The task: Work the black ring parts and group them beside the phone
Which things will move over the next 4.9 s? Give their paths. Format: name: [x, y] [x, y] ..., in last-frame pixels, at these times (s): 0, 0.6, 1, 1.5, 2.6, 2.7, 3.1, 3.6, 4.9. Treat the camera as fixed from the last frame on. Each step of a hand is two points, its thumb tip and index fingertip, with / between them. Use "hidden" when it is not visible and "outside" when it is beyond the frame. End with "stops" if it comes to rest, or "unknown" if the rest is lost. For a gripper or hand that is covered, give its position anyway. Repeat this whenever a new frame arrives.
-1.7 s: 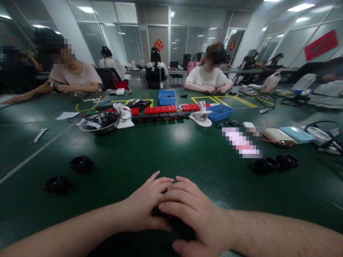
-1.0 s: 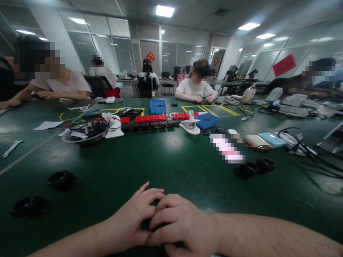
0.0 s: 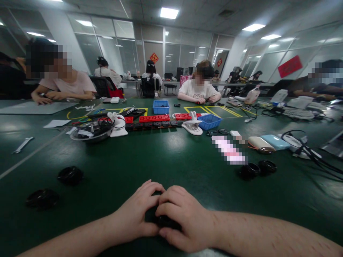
black plastic ring part: [166, 220] [167, 230] [169, 223] [167, 224] [168, 224] [168, 226] [166, 221] [167, 211] [165, 221]
left hand: [160, 233]/[167, 211] [161, 241]/[174, 218] [161, 239]/[174, 206] [161, 237]/[171, 213] [162, 240]/[167, 221] [161, 242]/[167, 223] [162, 236]/[175, 211] [162, 226]/[168, 204] [158, 243]/[171, 217]
right hand: [162, 237]/[157, 222] outside outside/[153, 215] [172, 247]/[162, 248] [173, 245]/[161, 248] [172, 256]/outside outside [159, 229]/[158, 205] [164, 242]/[151, 237]

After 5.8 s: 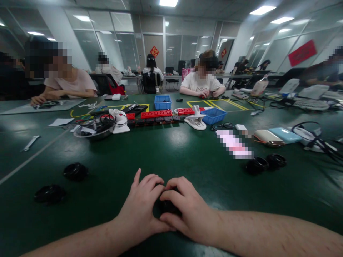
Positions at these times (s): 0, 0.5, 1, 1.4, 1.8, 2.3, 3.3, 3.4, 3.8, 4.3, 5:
black plastic ring part: [168, 206] [169, 219] [165, 213] [163, 213] [161, 228] [166, 213] [166, 222] [168, 219] [165, 217] [165, 224] [165, 212]
left hand: [172, 227]/[168, 193] [162, 238]/[172, 218] [165, 241]/[173, 190] [164, 229]/[173, 199] [160, 242]/[179, 216] [170, 233]/[173, 194] [167, 250]/[176, 199] [171, 241]/[173, 198] [164, 234]/[172, 211] [160, 249]/[181, 208] [163, 228]/[171, 207]
right hand: [162, 218]/[160, 201] [176, 239]/[167, 248] [161, 235]/[157, 218] [164, 233]/[158, 219] [167, 256]/[157, 247] [158, 234]/[157, 208] [166, 243]/[151, 226] [166, 236]/[151, 213] [173, 234]/[160, 241] [173, 244]/outside [171, 226]/[158, 225]

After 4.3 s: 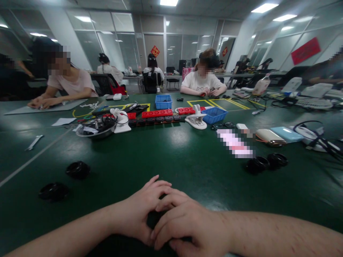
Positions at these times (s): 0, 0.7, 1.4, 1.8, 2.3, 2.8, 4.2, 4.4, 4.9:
black plastic ring part: [165, 221] [165, 210] [169, 208] [171, 210] [166, 224] [166, 222] [168, 206] [168, 207] [165, 224]
left hand: [161, 246]/[181, 206] [163, 226]/[172, 206] [167, 227]/[172, 188] [169, 223]/[169, 202] [166, 245]/[179, 221] [168, 236]/[171, 202] [165, 214]/[168, 198] [166, 215]/[169, 199] [152, 250]/[174, 222]
right hand: [174, 241]/[158, 255] [171, 223]/[158, 222] [168, 220]/[162, 218] [166, 218]/[163, 214] [174, 251]/outside [168, 235]/[154, 225] [166, 216]/[160, 208] [167, 217]/[159, 210] [175, 248]/[166, 255]

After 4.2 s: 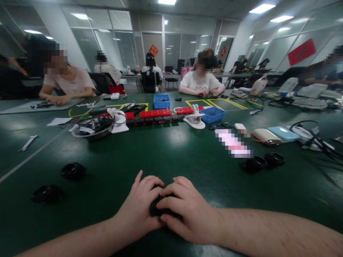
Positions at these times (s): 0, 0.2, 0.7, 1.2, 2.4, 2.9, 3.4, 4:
black plastic ring part: [166, 208] [165, 208] [163, 226] [164, 214] [163, 211] [160, 222] [162, 214] [162, 215]
left hand: [163, 215]/[166, 199] [163, 216]/[167, 200] [149, 253]/[172, 224] [168, 233]/[166, 201] [166, 231]/[165, 205] [159, 244]/[173, 221] [161, 235]/[171, 202] [162, 233]/[168, 207]
right hand: [164, 218]/[157, 210] [164, 219]/[157, 212] [172, 251]/outside [160, 232]/[156, 220] [161, 229]/[152, 223] outside [159, 233]/[148, 214] [167, 229]/[154, 223]

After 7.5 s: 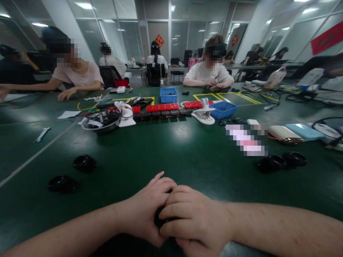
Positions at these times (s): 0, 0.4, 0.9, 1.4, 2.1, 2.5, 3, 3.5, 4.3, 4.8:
black plastic ring part: [170, 218] [172, 212] [168, 221] [169, 212] [170, 210] [168, 210] [168, 212] [168, 210] [171, 199] [168, 214]
left hand: [163, 246]/[185, 209] [172, 234]/[178, 201] [165, 250]/[186, 203] [162, 238]/[185, 193] [171, 234]/[174, 202] [165, 238]/[181, 211] [171, 244]/[184, 196] [169, 230]/[179, 206] [171, 214]/[175, 191] [171, 236]/[190, 206]
right hand: [179, 244]/[163, 238] [167, 232]/[165, 211] [169, 253]/[160, 239] [169, 232]/[158, 220] [167, 233]/[162, 217] [169, 239]/[160, 223] [171, 238]/[160, 223] [174, 232]/[162, 223] [170, 214]/[162, 202] [177, 248]/[165, 244]

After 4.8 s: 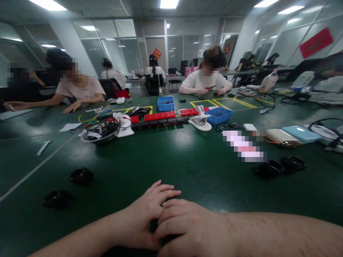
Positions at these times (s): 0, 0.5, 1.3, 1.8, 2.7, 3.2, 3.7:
black plastic ring part: [163, 228] [166, 212] [154, 238] [152, 230] [152, 244] outside [162, 238]
left hand: [167, 253]/[186, 219] [171, 227]/[172, 195] outside/[172, 203] [158, 240]/[159, 212] outside/[160, 226] outside/[167, 249] [156, 244]/[157, 200]
right hand: outside [166, 227]/[155, 206] outside/[141, 256] [147, 245]/[143, 226] outside/[138, 248] outside [156, 250]/[150, 226]

